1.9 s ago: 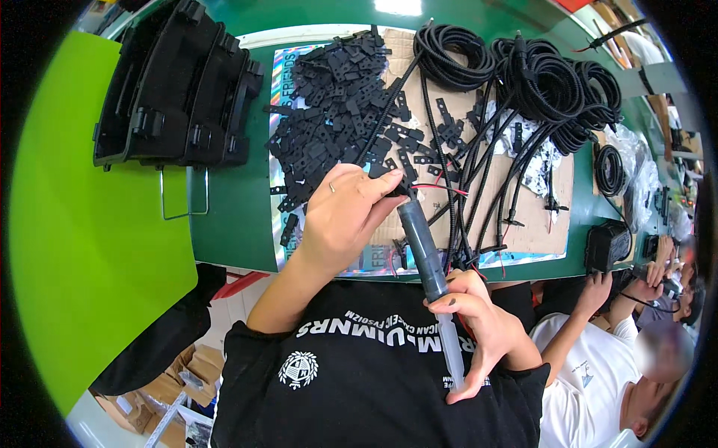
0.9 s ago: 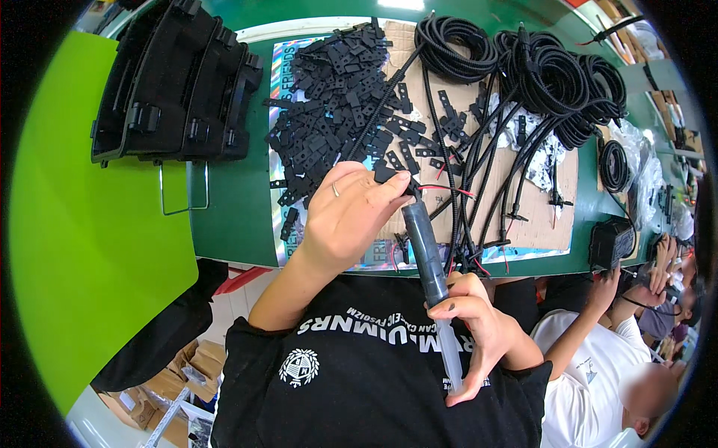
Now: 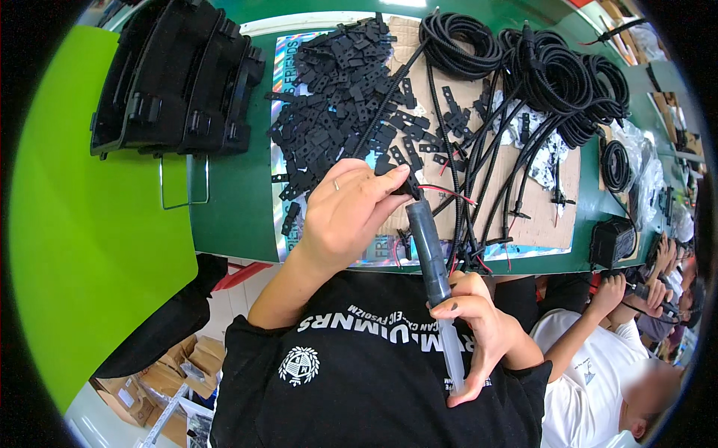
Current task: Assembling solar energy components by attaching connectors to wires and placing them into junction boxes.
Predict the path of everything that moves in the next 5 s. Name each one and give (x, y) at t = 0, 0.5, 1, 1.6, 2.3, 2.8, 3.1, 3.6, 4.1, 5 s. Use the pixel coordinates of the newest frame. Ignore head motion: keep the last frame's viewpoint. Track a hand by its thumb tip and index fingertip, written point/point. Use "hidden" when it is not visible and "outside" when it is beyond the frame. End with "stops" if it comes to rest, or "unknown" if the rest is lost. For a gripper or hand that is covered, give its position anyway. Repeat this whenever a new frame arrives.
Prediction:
large syringe of black glue: (436, 282) (432, 288) (428, 296) (413, 308) (412, 312) (415, 311) (418, 315) (464, 302) (535, 199) hidden
coiled black cable with connector: (409, 184) (401, 189) (395, 198) (377, 214) (372, 222) (379, 224) (379, 220) (368, 191) (383, 160) (460, 195)
left hand: (404, 197)/(404, 167) (394, 205)/(399, 167) (382, 208)/(394, 174) (367, 217)/(393, 197) (371, 225)/(392, 210) (377, 228)/(396, 214) (370, 224)/(398, 207) (364, 206)/(378, 159) (383, 181)/(393, 189) (376, 212)/(364, 168)
right hand: (447, 401)/(438, 308) (449, 408)/(433, 320) (448, 411)/(430, 327) (449, 417)/(410, 346) (449, 420)/(405, 349) (452, 422)/(408, 354) (451, 420)/(409, 351) (464, 410)/(446, 345) (518, 255)/(537, 201) (452, 237)/(446, 211)

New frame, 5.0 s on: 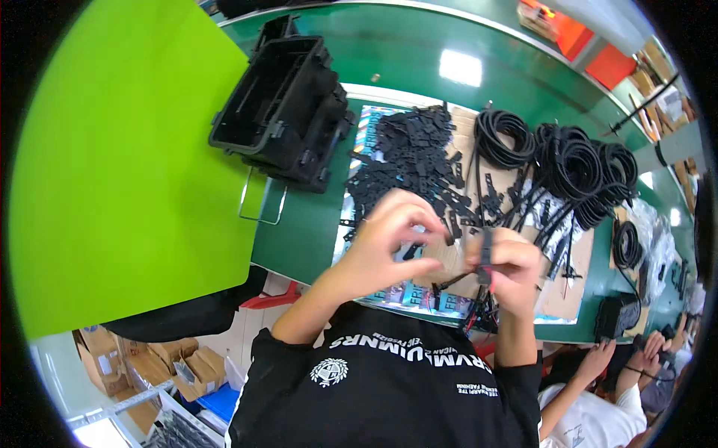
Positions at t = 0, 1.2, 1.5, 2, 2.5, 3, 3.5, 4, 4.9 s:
coiled black cable with connector: (486, 253) (456, 196) (456, 193) (453, 193) (460, 190) (465, 192) (447, 206) (444, 218) (497, 135)
black plastic junction box: (267, 99) (428, 187) (430, 189) (432, 194) (436, 203) (437, 208) (454, 202) (460, 203) (445, 209)
left hand: (425, 259)/(424, 225) (390, 183)/(394, 186) (394, 186)/(397, 190) (399, 189)/(403, 191) (399, 194)/(407, 192) (400, 194)/(408, 195) (418, 213)/(417, 211) (426, 225)/(426, 192) (392, 206)/(389, 174)
right hand: (476, 281)/(474, 263) (464, 209)/(474, 201) (464, 207)/(474, 198) (465, 207)/(472, 196) (470, 205)/(477, 193) (474, 205)/(480, 195) (450, 220)/(460, 215) (451, 228)/(454, 218) (491, 147)/(500, 138)

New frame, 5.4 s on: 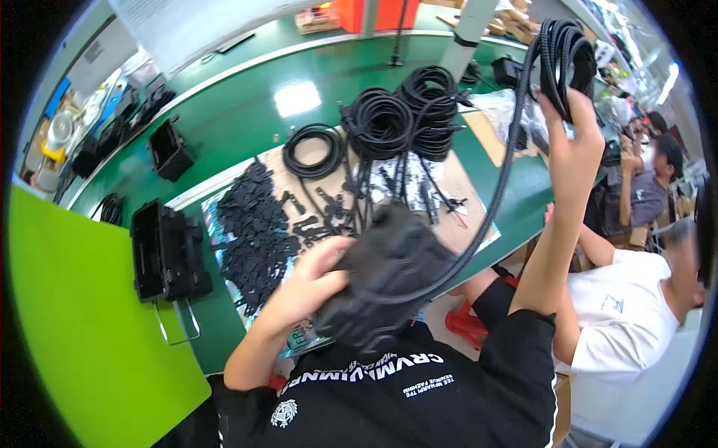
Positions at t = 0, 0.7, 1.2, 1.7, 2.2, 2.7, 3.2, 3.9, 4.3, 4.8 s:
coiled black cable with connector: (563, 65) (486, 137) (493, 140) stops
black plastic junction box: (384, 278) (520, 215) (522, 211) (525, 205) stops
black plastic junction box: (171, 149) (171, 149) (171, 149) (189, 142) (123, 225) (130, 239) stops
coiled black cable with connector: (313, 151) (313, 151) (313, 151) (313, 151) (313, 151) (313, 151) (362, 323) (262, 256) (326, 271) (343, 268)
left hand: (346, 276)/(359, 246) (517, 196)/(510, 190) (410, 242)/(403, 238) (254, 325)/(252, 314) (242, 306)/(239, 296) (358, 298)/(367, 285) (343, 298)/(349, 288) (264, 260)/(280, 264) (318, 270)/(323, 270) (331, 278)/(302, 255)
right hand: (539, 105)/(547, 90) (501, 138)/(495, 125) (282, 154)/(254, 142) (209, 149)/(201, 143) (152, 272)/(146, 269) (278, 180)/(256, 164) (446, 256)/(433, 230) (456, 294)/(438, 222) (361, 285)/(348, 244) (332, 276)/(340, 264)

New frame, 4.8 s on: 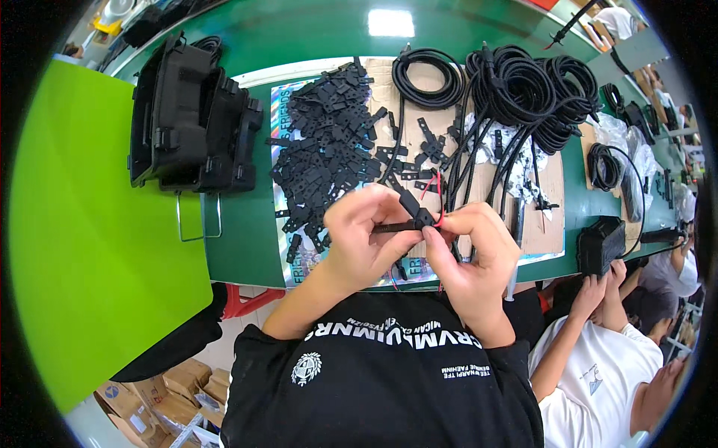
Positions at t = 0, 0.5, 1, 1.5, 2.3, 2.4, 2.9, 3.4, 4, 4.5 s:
large syringe of black glue: (517, 233) (517, 233) (517, 235) (509, 228) (515, 237) (530, 233) (507, 217) (517, 214) (404, 262) (406, 265)
coiled black cable with connector: (417, 217) (340, 185) (324, 169) (313, 146) (347, 162) (364, 175) (377, 179) (386, 178) (390, 182) (393, 189)
left hand: (422, 235)/(403, 196) (346, 195)/(331, 169) (320, 175)/(303, 149) (307, 158)/(295, 135) (340, 172)/(321, 148) (359, 185)/(347, 160) (374, 185)/(367, 160) (371, 188)/(373, 160) (374, 192)/(379, 169) (376, 195)/(381, 177)
right hand: (425, 234)/(443, 225) (508, 282)/(531, 205) (499, 299)/(509, 235) (485, 298)/(506, 231) (486, 298)/(518, 227) (490, 308)/(532, 216) (479, 282)/(505, 209) (494, 355)/(520, 237) (439, 395)/(410, 304) (436, 400)/(413, 306)

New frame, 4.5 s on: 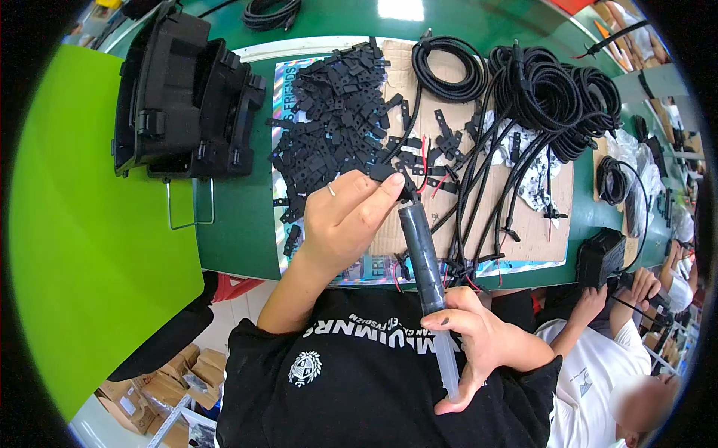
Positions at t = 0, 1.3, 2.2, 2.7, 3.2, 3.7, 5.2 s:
large syringe of black glue: (432, 291) (428, 299) (431, 302) (430, 306) (429, 310) (422, 318) (402, 330)
coiled black cable with connector: (406, 186) (413, 194) (418, 198) (415, 198) (410, 200) (401, 212) (368, 232)
left hand: (389, 193)/(401, 177) (398, 207)/(411, 188) (402, 210)/(417, 194) (400, 204)/(411, 189) (400, 213)/(407, 187) (381, 216)/(391, 189) (359, 233)/(378, 227)
right hand: (435, 407)/(424, 320) (429, 411)/(411, 321) (428, 413)/(419, 328) (429, 416)/(418, 333) (430, 420)/(418, 339) (431, 422)/(411, 346) (432, 428)/(387, 365)

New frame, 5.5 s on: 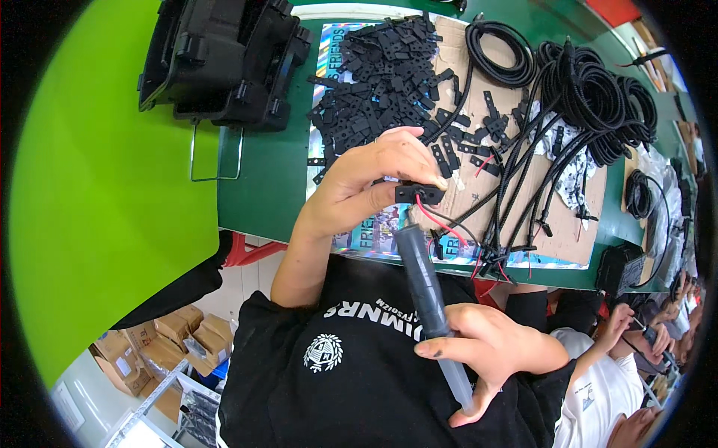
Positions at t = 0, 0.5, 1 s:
large syringe of black glue: (432, 312) (590, 253) (577, 206)
coiled black cable with connector: (417, 194) (349, 125) (378, 123)
left hand: (409, 202)/(429, 187) (367, 134)/(357, 92) (389, 134)/(388, 130)
right hand: (450, 421)/(412, 350) (536, 323)/(580, 246) (554, 248)/(567, 203)

